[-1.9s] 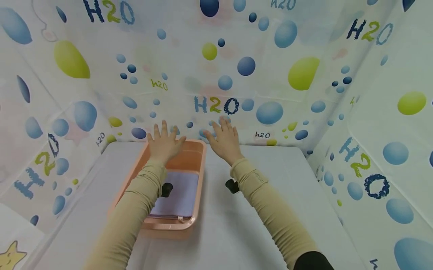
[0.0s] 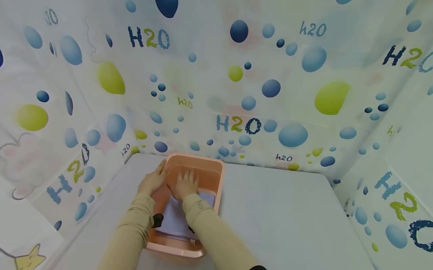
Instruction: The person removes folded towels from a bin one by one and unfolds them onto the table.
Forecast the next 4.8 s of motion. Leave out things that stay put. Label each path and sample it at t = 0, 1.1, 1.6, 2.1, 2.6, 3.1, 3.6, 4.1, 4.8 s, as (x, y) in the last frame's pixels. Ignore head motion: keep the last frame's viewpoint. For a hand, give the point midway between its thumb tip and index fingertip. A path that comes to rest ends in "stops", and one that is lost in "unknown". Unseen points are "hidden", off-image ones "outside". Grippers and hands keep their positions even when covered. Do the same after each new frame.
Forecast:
light blue towel: (184, 214) (184, 214) (184, 214) (184, 214) (184, 211) (183, 211) (183, 211) (185, 208) (190, 189)
right hand: (168, 176) (173, 190) (171, 192) (170, 192) (171, 189) (167, 190) (167, 190) (167, 185) (173, 165)

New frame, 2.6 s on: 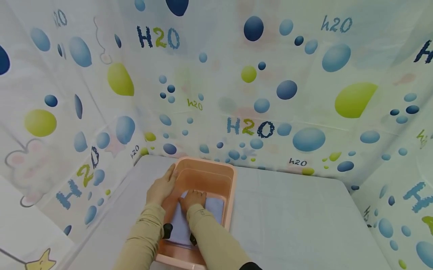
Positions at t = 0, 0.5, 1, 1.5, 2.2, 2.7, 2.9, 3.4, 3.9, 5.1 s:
light blue towel: (195, 220) (194, 220) (193, 220) (196, 217) (202, 197) (209, 177) (216, 170) (228, 163) (255, 168) (288, 210)
left hand: (170, 167) (170, 167) (169, 167) (170, 167) (165, 165) (175, 154) (182, 153) (196, 162) (215, 156) (266, 195)
right hand: (180, 195) (176, 196) (176, 195) (176, 191) (182, 170) (201, 151) (210, 144) (236, 133) (269, 143) (294, 199)

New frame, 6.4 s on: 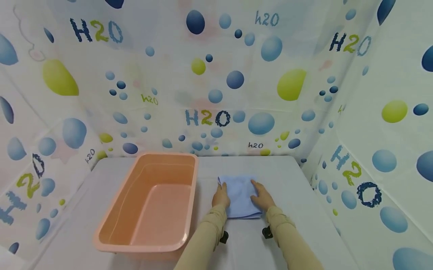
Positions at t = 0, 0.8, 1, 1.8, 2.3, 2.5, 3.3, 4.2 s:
left hand: (221, 190) (232, 202) (238, 215) (239, 221) (230, 208) (229, 207) (221, 197) (226, 204)
right hand: (247, 188) (245, 186) (243, 187) (247, 188) (252, 191) (254, 192) (252, 203) (250, 204)

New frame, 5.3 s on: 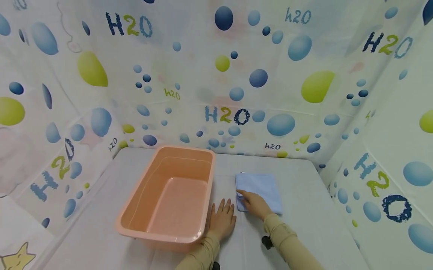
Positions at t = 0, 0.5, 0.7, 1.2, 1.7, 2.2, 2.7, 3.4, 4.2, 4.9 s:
light blue towel: (258, 193) (258, 192) (258, 192) (259, 192) (268, 193) (277, 194) (280, 194) (279, 195) (279, 196) (273, 195)
left hand: (230, 210) (239, 210) (238, 212) (238, 213) (238, 213) (239, 213) (239, 213) (239, 212) (239, 214) (242, 222)
right hand: (235, 195) (248, 195) (250, 194) (264, 190) (293, 198) (309, 201) (288, 195) (266, 199) (262, 196) (259, 196)

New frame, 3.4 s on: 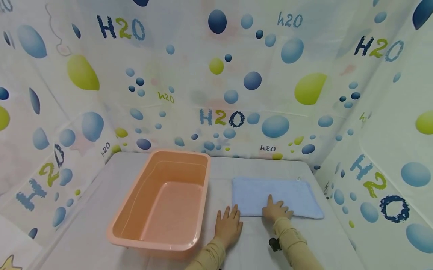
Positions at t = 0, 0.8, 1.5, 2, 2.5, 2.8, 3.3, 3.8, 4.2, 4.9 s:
light blue towel: (275, 198) (275, 199) (269, 198) (263, 197) (259, 196) (254, 198) (255, 198) (256, 199) (250, 200) (246, 199)
left hand: (235, 216) (236, 218) (239, 226) (240, 232) (245, 240) (246, 238) (224, 207) (222, 212) (223, 222) (227, 236)
right hand: (263, 202) (258, 199) (255, 199) (252, 200) (250, 203) (247, 203) (250, 201) (264, 195) (255, 191) (243, 184)

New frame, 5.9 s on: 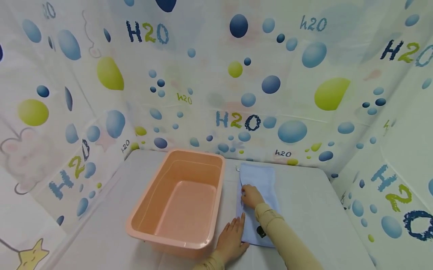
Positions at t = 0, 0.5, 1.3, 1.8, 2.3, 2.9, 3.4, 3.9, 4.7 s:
light blue towel: (259, 202) (259, 204) (260, 204) (260, 204) (264, 206) (277, 207) (280, 207) stops
right hand: (236, 195) (242, 194) (250, 194) (268, 196) (279, 198) (303, 203) (311, 201) (296, 195) (300, 185)

